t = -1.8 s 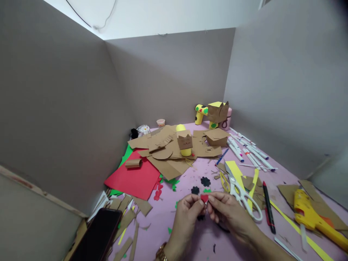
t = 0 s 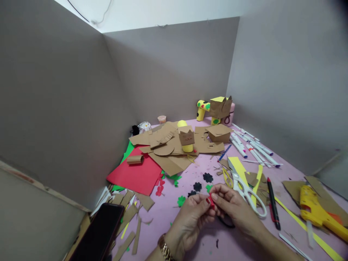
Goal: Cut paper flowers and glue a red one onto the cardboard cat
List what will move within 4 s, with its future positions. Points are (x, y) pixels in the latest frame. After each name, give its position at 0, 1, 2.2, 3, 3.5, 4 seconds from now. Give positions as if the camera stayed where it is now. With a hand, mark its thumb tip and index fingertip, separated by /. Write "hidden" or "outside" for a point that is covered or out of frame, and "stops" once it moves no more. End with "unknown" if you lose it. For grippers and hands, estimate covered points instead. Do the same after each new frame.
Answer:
red paper flower: (211, 201) (205, 196) (190, 150) (190, 150) (193, 186) (199, 191)
left hand: (213, 199)/(215, 205) (205, 195)/(205, 200) (199, 188)/(199, 193) (196, 186)/(196, 191) (196, 186)/(192, 185) (204, 191)/(200, 189)
right hand: (210, 194)/(210, 196) (205, 202)/(206, 204) (191, 149)/(191, 146) (190, 150)/(190, 148) (194, 185)/(199, 190) (201, 190)/(205, 195)

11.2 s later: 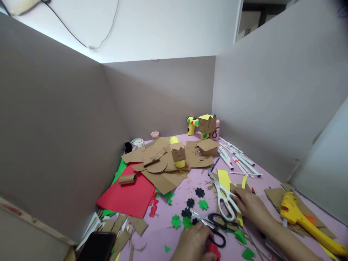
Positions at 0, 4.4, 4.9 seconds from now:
red paper flower: (214, 251) (197, 211) (197, 211)
left hand: outside/(214, 241) (196, 209)/(198, 215) (195, 208)/(195, 214)

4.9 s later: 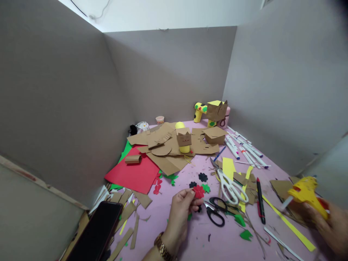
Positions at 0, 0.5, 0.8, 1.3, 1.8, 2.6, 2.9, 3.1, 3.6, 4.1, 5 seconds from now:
red paper flower: (198, 192) (198, 189) (183, 170) (184, 180) (184, 180) (187, 170) (193, 172) (196, 175) (196, 183) (186, 183) (205, 184)
yellow hot glue gun: hidden (296, 204) (304, 201) stops
cardboard cat with yellow body: (184, 138) (184, 138) (184, 138) (183, 139) (185, 139) (192, 137) (199, 135) (199, 139) (203, 150) (202, 156) (203, 163)
left hand: (197, 190)/(197, 195) (195, 186)/(194, 192) (182, 168)/(181, 171) (181, 177)/(181, 180) (181, 177)/(182, 180) (183, 168)/(184, 169) (185, 170)/(187, 171) (190, 173)/(195, 173) (188, 181)/(191, 180) (178, 191)/(181, 182) (194, 200)/(205, 191)

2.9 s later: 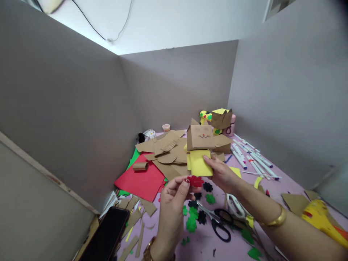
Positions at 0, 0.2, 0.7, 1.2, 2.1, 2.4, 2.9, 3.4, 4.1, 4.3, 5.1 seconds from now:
red paper flower: (196, 181) (199, 185) (198, 193) (187, 192) (206, 194) (207, 194) (206, 193) (205, 193) (206, 190) (205, 191) (201, 193)
cardboard cat with yellow body: (200, 147) (200, 152) (200, 162) (200, 167) (200, 173) (199, 172) (199, 171) (200, 171) (203, 170) (205, 170) (199, 171)
left hand: (188, 179)/(190, 180) (193, 183)/(197, 183) (190, 191)/(194, 190) (181, 200)/(183, 191) (196, 210)/(206, 202) (197, 209)/(206, 202) (203, 210)/(208, 201) (206, 217)/(207, 201) (212, 215)/(207, 191) (209, 215)/(196, 188) (188, 190)/(187, 175)
right hand: (202, 157)/(195, 152) (201, 165)/(194, 153) (211, 169)/(198, 165) (208, 174)/(197, 163) (209, 179)/(199, 166) (209, 179)/(198, 166) (211, 177)/(199, 169) (212, 176)/(200, 165) (208, 183)/(201, 164) (210, 182)/(203, 162) (207, 180)/(198, 166)

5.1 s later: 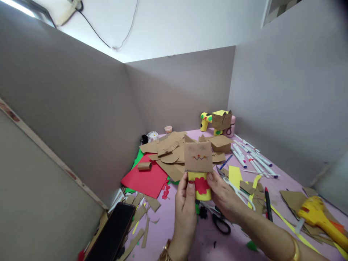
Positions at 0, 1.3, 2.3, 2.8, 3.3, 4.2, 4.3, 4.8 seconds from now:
red paper flower: (201, 186) (192, 163) (192, 160) (192, 159) (192, 159) (192, 159) (192, 159) hidden
cardboard cat with yellow body: (198, 165) (191, 150) stops
left hand: (189, 184)/(188, 171) (197, 169)/(192, 155) (192, 164)/(191, 154) (192, 157)/(192, 154) (186, 162)/(183, 154) (184, 186)/(183, 179) (183, 183)/(182, 177) (177, 181)/(175, 174)
right hand: (206, 173)/(198, 162) (195, 159)/(190, 152) (193, 155)/(189, 153) unknown

